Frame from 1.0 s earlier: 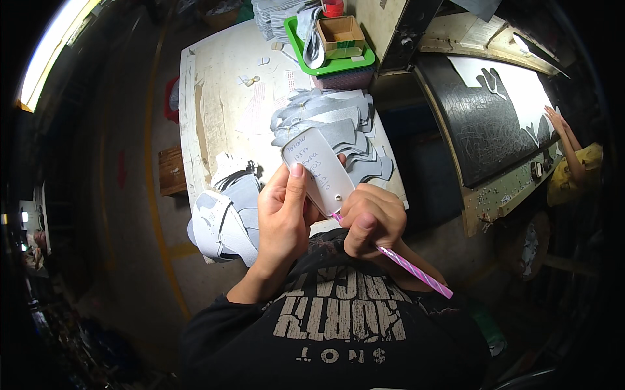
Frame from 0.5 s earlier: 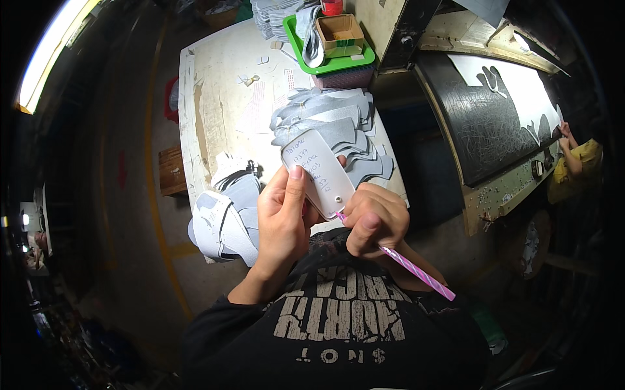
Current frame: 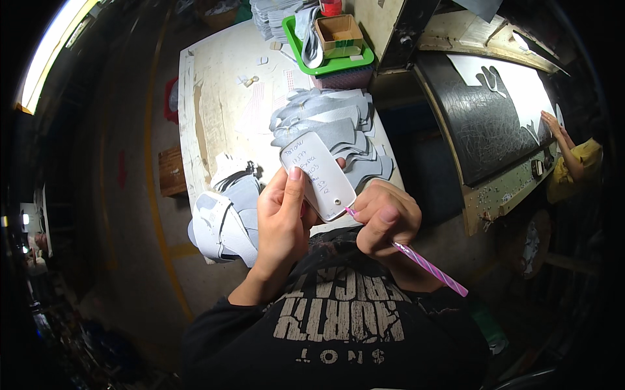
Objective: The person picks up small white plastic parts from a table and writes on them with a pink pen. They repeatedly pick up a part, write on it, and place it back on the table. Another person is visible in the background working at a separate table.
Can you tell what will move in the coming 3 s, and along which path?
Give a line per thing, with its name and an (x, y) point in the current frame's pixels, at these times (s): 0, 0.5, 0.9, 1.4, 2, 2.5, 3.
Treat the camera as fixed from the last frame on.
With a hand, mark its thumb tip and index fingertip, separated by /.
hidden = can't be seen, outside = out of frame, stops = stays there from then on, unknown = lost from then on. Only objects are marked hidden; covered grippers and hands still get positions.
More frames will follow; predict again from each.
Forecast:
white plastic tag with handwriting: (317, 175) (317, 176) (317, 176) (318, 176) (313, 201) (270, 318) (267, 389)
pink striped pen: (406, 252) (403, 253) (403, 252) (406, 251) (445, 244) (351, 332) outside
left hand: (296, 165)/(322, 156) (294, 169)/(321, 158) (294, 166)/(321, 158) (294, 167)/(320, 159) (284, 204)/(312, 185) (259, 336)/(262, 311) outside/(264, 386)
right hand: (367, 200)/(368, 218) (364, 200)/(364, 220) (365, 199)/(364, 216) (368, 197)/(369, 213) (405, 217)/(389, 225) (327, 337)/(311, 325) outside

